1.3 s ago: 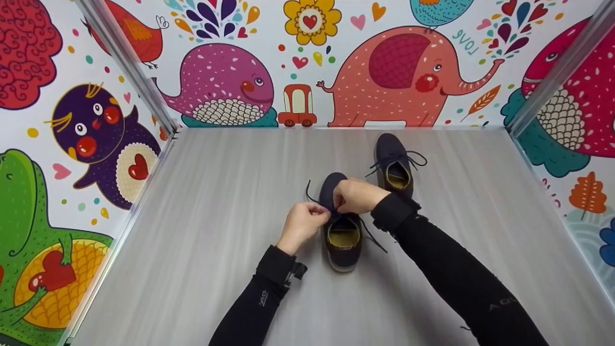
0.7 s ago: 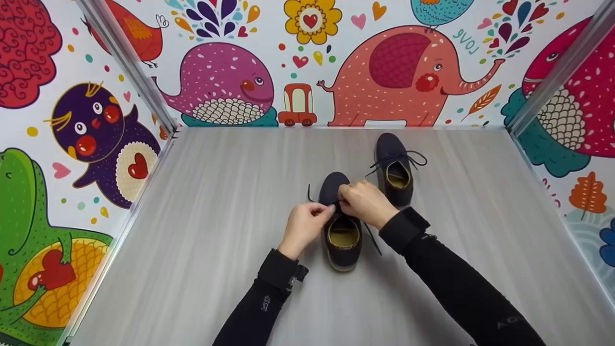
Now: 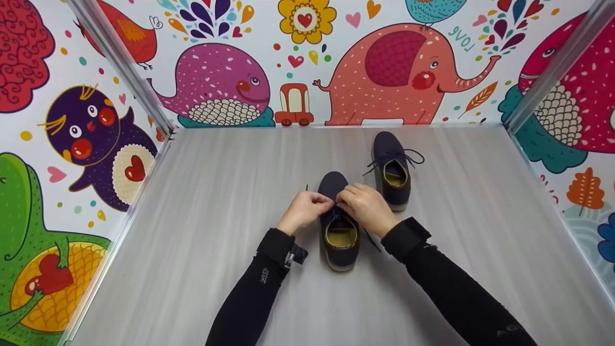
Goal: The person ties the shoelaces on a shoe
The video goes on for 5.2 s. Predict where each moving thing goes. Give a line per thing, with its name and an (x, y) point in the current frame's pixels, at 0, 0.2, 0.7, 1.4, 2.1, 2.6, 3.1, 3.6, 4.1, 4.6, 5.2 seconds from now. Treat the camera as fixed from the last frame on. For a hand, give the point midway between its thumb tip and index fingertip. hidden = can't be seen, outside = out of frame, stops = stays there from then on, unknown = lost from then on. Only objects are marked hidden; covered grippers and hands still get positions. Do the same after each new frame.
left hand: (333, 208) (333, 210) (332, 209) (323, 212) (323, 211) (306, 211) (317, 217) (301, 213) (305, 216) (297, 212) (303, 221)
right hand: (337, 207) (337, 207) (341, 209) (361, 212) (359, 213) (368, 217) (365, 216) (372, 220) (371, 219) (380, 217) (379, 222)

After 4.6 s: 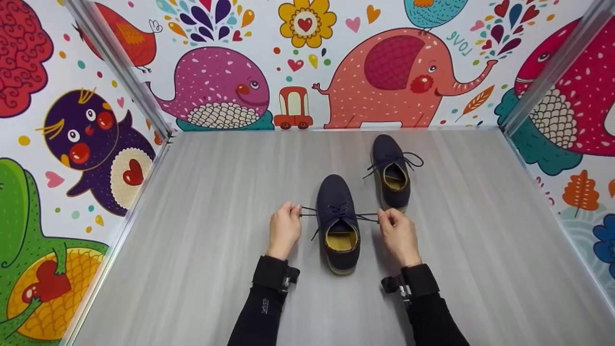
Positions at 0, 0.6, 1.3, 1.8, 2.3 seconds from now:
navy lace-up shoe with yellow insole: (338, 224) (339, 225) (339, 224) (341, 212) (339, 182)
left hand: (298, 216) (304, 224) (326, 244) (332, 226) (333, 194)
right hand: (381, 220) (380, 225) (358, 249) (354, 234) (352, 200)

